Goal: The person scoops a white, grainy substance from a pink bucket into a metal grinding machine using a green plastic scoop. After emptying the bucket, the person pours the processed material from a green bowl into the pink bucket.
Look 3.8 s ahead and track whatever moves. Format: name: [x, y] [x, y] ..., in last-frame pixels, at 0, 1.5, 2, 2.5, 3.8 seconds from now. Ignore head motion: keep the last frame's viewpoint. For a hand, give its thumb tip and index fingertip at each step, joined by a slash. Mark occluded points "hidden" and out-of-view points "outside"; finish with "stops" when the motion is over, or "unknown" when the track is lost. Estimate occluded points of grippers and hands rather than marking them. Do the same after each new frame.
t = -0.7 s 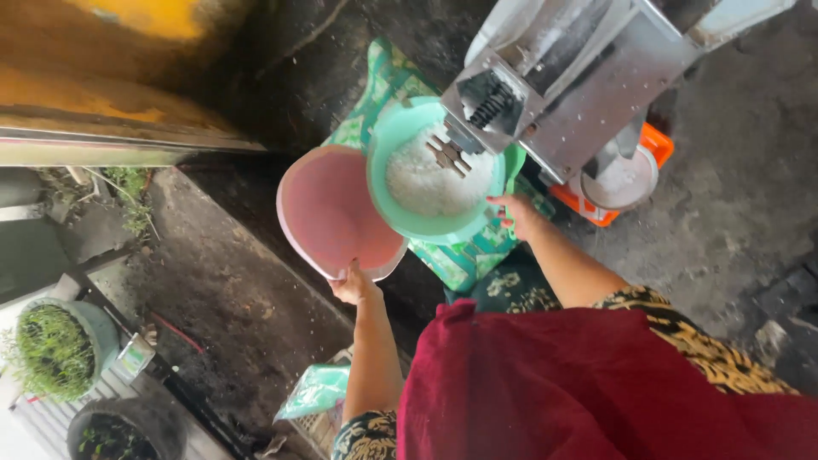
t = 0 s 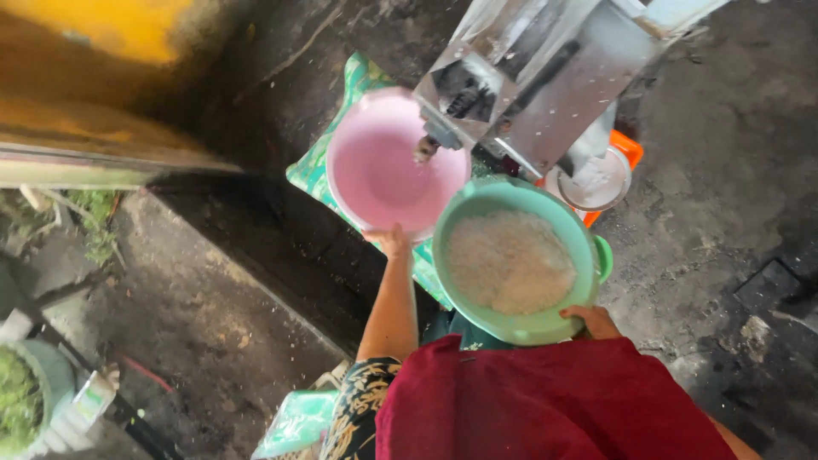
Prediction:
pink plastic bowl: [397, 164] [550, 227] stops
mint green bowl of white grains: [516, 261] [758, 320] outside outside outside
left hand: [397, 229]/[371, 216] [708, 372]/[702, 374] outside outside outside

